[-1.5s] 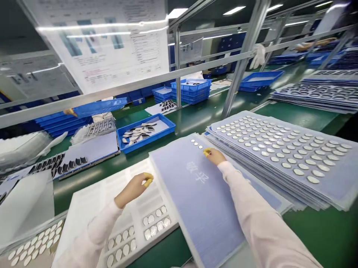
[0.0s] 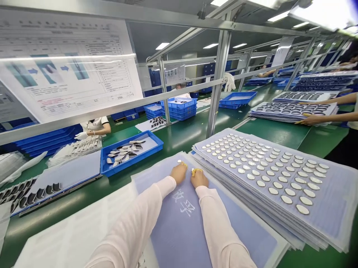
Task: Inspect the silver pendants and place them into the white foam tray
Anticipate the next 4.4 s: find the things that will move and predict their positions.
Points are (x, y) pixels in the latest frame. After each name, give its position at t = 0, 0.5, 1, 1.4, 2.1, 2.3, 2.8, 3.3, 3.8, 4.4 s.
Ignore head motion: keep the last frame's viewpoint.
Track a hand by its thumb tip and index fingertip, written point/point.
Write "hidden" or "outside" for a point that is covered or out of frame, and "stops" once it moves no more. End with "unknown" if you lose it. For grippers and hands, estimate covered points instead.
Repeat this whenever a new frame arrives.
round silver pendant: (194, 170) (193, 170) outside outside outside outside outside outside outside outside
round silver pendant: hidden (145, 229) outside outside outside outside outside outside outside outside
left hand: (190, 172)/(188, 169) (141, 232)/(140, 241) outside outside outside outside outside outside outside outside
right hand: (192, 173)/(194, 172) (187, 172)/(190, 171) outside outside outside outside outside outside outside outside

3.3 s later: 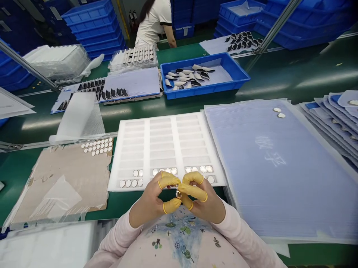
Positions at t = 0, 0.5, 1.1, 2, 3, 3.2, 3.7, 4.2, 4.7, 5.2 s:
round silver pendant: (180, 193) (182, 190) (183, 194) (183, 185) (176, 192) (175, 190) (170, 188) (164, 187) (164, 182) (165, 200)
round silver pendant: (177, 193) (183, 189) (180, 189) (177, 187) (160, 197) (157, 195) (151, 194) (145, 192) (144, 188) (145, 183)
left hand: (181, 199)/(180, 187) (177, 190)/(184, 181) (178, 190)/(186, 184) (171, 189)/(173, 177) (155, 195)/(159, 186) (153, 195)/(158, 184) (150, 193)/(157, 183) (147, 190)/(154, 182) (145, 189)/(153, 180) (150, 188)/(154, 177)
right hand: (184, 189)/(177, 188) (182, 183)/(186, 196) (182, 193)/(179, 191) (182, 193)/(180, 177) (176, 201)/(172, 184) (175, 201)/(171, 184) (171, 198)/(168, 181) (164, 197)/(164, 180) (164, 193)/(162, 177) (161, 201)/(162, 202)

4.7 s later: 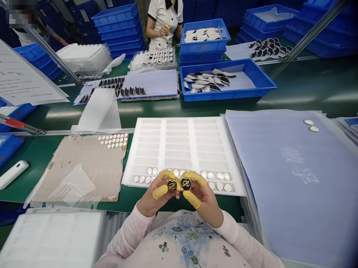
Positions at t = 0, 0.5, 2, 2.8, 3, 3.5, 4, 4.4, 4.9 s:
round silver pendant: (186, 183) (185, 201) (196, 196) (188, 196) (189, 189) (192, 185) (186, 187) (185, 191) (187, 188)
round silver pendant: (172, 185) (176, 181) (174, 176) (163, 172) (159, 171) (151, 171) (144, 170) stops
left hand: (168, 187)/(173, 179) (173, 187)/(177, 176) (171, 177)/(175, 170) (161, 173)/(163, 167) (142, 171)/(144, 167) (136, 173)/(141, 172) (191, 191)/(187, 188) (185, 180)/(180, 196) (182, 178)/(182, 187)
right hand: (186, 193)/(184, 177) (181, 202)/(181, 203) (191, 203)/(190, 195) (187, 200)/(184, 198) (188, 193)/(185, 185) (192, 194)/(190, 177) (186, 193)/(183, 180) (184, 197)/(180, 179) (188, 194)/(186, 180)

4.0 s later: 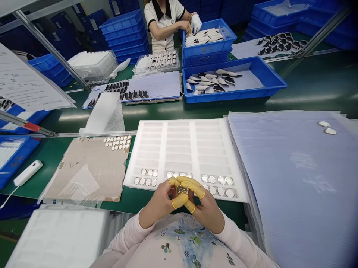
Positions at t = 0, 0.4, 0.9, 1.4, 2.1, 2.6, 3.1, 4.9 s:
left hand: (188, 195)/(184, 191) (181, 184)/(177, 200) (178, 182)/(180, 191) (183, 184)/(182, 193) (186, 185)/(184, 194) (185, 183)/(184, 190) (178, 180)/(177, 187) unknown
right hand: (182, 197)/(179, 184) (180, 201)/(176, 182) (184, 198)/(182, 184) (180, 195)/(186, 197) (189, 181)/(193, 198) (184, 192)/(188, 195) (198, 187)/(193, 198) unknown

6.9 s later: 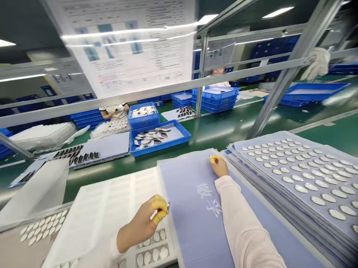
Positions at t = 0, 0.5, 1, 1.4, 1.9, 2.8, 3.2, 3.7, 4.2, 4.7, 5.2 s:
round silver pendant: (211, 158) (96, 266) outside outside outside (77, 264) (82, 263) outside (91, 262) outside outside
round silver pendant: (168, 206) (132, 253) outside outside outside outside outside outside outside outside outside
left hand: (164, 210)/(164, 216) (123, 263)/outside outside outside outside outside/(128, 265) outside/(130, 261) outside outside/(132, 259) outside outside
right hand: (207, 154)/(206, 154) (146, 245)/(142, 258) outside outside outside outside/(119, 262) outside outside outside/(124, 262) outside unknown

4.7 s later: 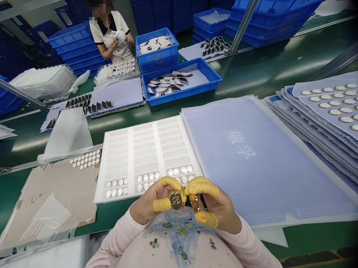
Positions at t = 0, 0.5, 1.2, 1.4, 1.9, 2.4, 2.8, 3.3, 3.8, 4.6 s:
round silver pendant: (194, 203) (191, 212) (187, 227) (190, 226) (212, 201) (208, 195) (207, 195) (194, 199) (188, 195) (187, 185)
round silver pendant: (176, 199) (173, 200) (171, 191) (172, 186) (178, 174) (183, 165) (185, 160) stops
left hand: (171, 207)/(177, 190) (171, 205)/(174, 192) (168, 196)/(172, 184) (169, 189)/(172, 179) (187, 164)/(187, 164) (181, 160)/(184, 162) (185, 163)/(186, 169) (195, 196)/(186, 195) (180, 182)/(182, 196) (184, 178)/(182, 187)

